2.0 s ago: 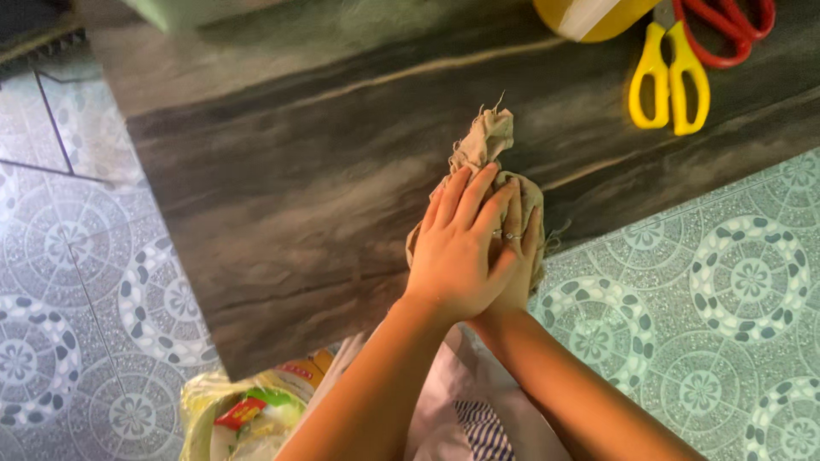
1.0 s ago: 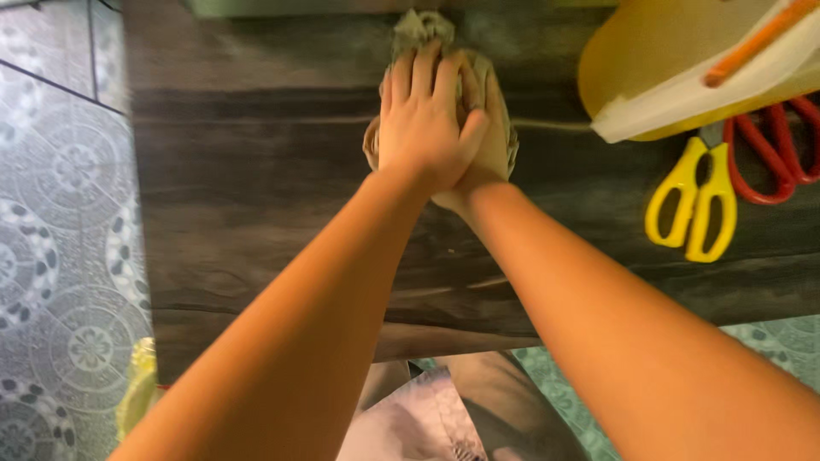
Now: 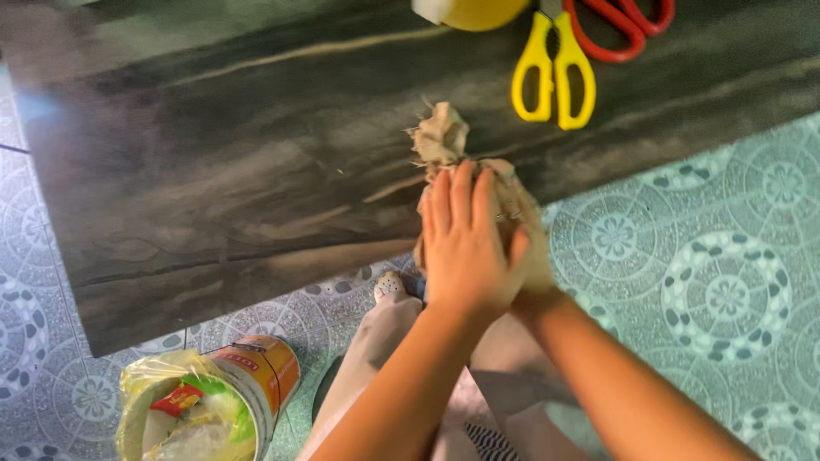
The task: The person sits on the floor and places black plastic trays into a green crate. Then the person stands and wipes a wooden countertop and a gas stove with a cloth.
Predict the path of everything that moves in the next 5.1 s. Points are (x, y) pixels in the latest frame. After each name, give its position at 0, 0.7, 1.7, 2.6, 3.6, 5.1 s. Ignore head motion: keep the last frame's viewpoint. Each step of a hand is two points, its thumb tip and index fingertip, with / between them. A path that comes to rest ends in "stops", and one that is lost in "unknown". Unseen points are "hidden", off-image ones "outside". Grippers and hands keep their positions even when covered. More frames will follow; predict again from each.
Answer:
beige cleaning cloth: (468, 179) (733, 81) (638, 92) outside (767, 37) outside
left hand: (522, 233)/(482, 169) (805, 134)/(772, 66) (673, 134)/(647, 77) outside (806, 94)/(805, 21) outside
right hand: (466, 226)/(471, 178) (700, 159)/(698, 102) (602, 172)/(592, 101) outside (697, 126)/(716, 44) outside

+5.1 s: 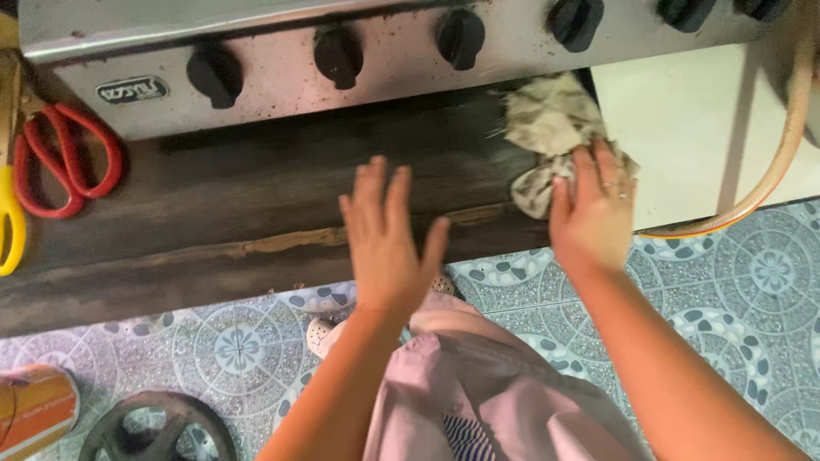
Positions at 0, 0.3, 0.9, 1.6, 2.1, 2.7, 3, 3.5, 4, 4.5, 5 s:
beige cleaning cloth: (561, 141) (579, 113) (527, 93) (538, 68) (551, 71) (534, 73) (493, 76) (624, 107) (545, 134) (564, 124) (555, 113)
left hand: (445, 222)/(401, 168) (366, 193)/(324, 158) (372, 194)/(328, 167) (373, 197)/(331, 171) (369, 199)/(330, 174) (363, 200)/(324, 176) (359, 203)/(322, 179) (355, 204)/(319, 181) (349, 209)/(313, 184) (347, 210)/(313, 185) (346, 216)/(310, 190)
right hand: (557, 181)/(578, 149) (598, 111)/(624, 101) (486, 112)/(506, 49) (553, 52)/(562, 31) (578, 38)/(586, 38) (554, 24)/(575, 20) (504, 41)/(512, 29) (741, 63)/(702, 51) (593, 43)/(597, 21) (625, 62)/(614, 66) (585, 87)/(619, 44)

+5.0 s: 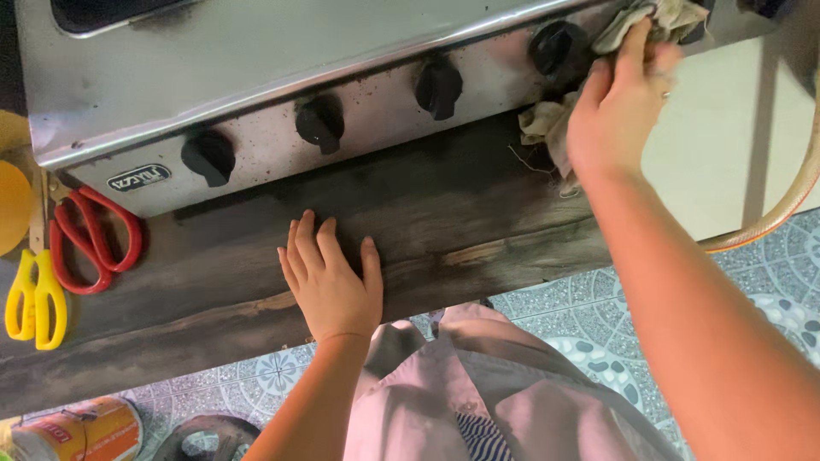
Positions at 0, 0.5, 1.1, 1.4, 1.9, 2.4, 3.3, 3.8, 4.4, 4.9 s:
beige cleaning cloth: (574, 109) (576, 121) (584, 113) (561, 120) (569, 126) (555, 143) (556, 141) (548, 127) (588, 108) (582, 122)
right hand: (604, 78)/(638, 28) (611, 83)/(642, 17) (618, 58)/outside (587, 102)/(633, 16) (584, 109)/(644, 15) (564, 98)/(585, 21) (566, 86)/(572, 28) (546, 103)/(589, 26) (683, 25)/(666, 23) (720, 30)/(693, 17)

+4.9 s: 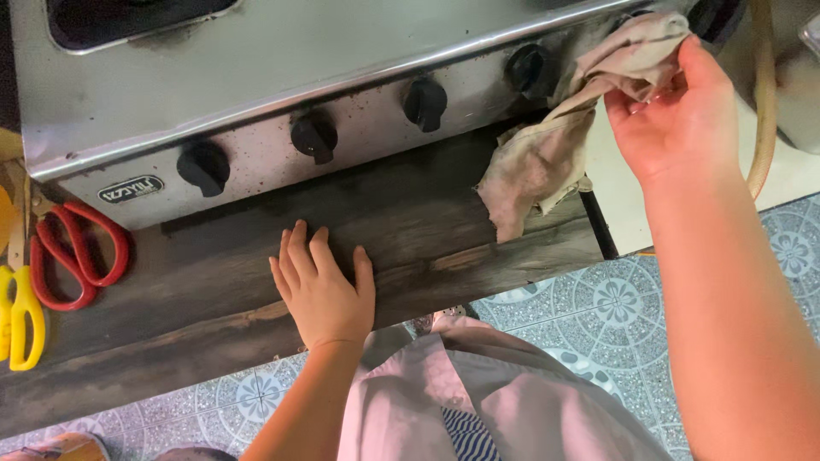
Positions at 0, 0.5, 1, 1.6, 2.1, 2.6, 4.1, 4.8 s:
beige cleaning cloth: (570, 128) (528, 160) (523, 162) (503, 152) (529, 151) (514, 151) (446, 137) (442, 184)
left hand: (358, 252)/(323, 230) (357, 249)/(321, 227) (355, 247)/(320, 226) (355, 243)/(322, 223) (359, 244)/(324, 223) (357, 245)/(323, 224) (357, 247)/(322, 227) (314, 214)/(275, 180)
right hand: (689, 44)/(665, 34) (555, 39)/(559, 30) (559, 45)/(551, 24) (535, 89)/(524, 87) (463, 113)/(454, 72) (486, 136)/(481, 68) (467, 95)/(464, 53) (394, 191)/(396, 116)

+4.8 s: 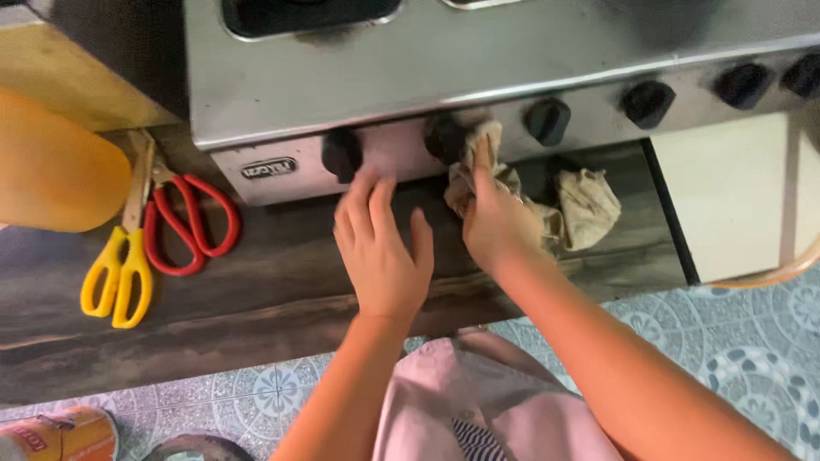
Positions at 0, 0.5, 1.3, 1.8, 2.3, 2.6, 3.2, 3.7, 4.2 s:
beige cleaning cloth: (528, 199) (536, 197) (541, 210) (537, 235) (494, 210) (499, 214) (511, 228) (509, 232) (509, 235)
left hand: (416, 212)/(387, 175) (403, 196)/(365, 110) (403, 194)/(360, 108) (403, 198)/(363, 106) (379, 182)/(373, 99) (372, 199)/(381, 97) (369, 191)/(385, 101) (349, 200)/(324, 101) (337, 196)/(325, 104)
right hand: (476, 200)/(493, 130) (473, 190)/(491, 116) (470, 206)/(469, 139) (465, 232)/(451, 170) (397, 190)/(420, 125) (409, 210)/(451, 160) (433, 217)/(458, 161) (421, 224)/(400, 174) (423, 222)/(409, 161)

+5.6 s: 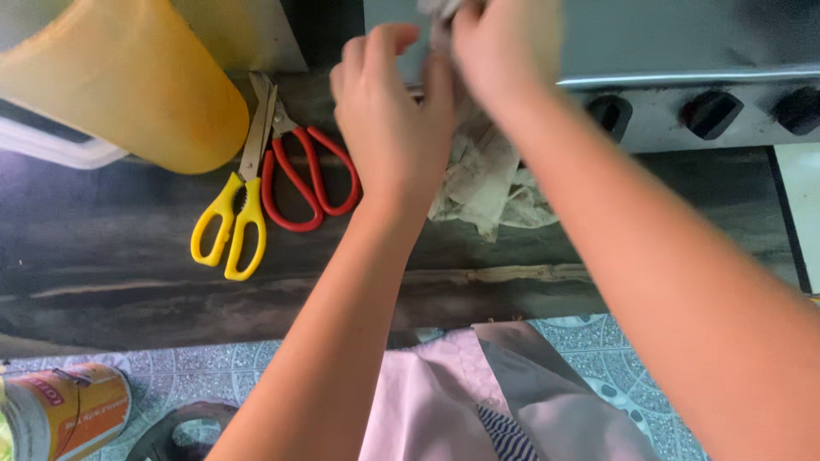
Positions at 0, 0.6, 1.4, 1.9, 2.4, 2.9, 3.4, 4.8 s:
beige cleaning cloth: (487, 166) (462, 171) (487, 139) (487, 133) (490, 132) (560, 140) (582, 143) (587, 170)
left hand: (434, 52)/(410, 32) (383, 34)/(361, 26) (369, 33)/(342, 31) (367, 36)/(345, 39) (366, 40)/(347, 45) (361, 39)/(342, 44) (358, 36)/(342, 44) (343, 49)/(326, 52)
right hand: outside (457, 88)/(438, 64) (506, 21)/(486, 8) (500, 27)/(486, 12) (504, 7)/(492, 4) (627, 34)/(624, 21) (654, 44)/(660, 29) (639, 49)/(651, 34)

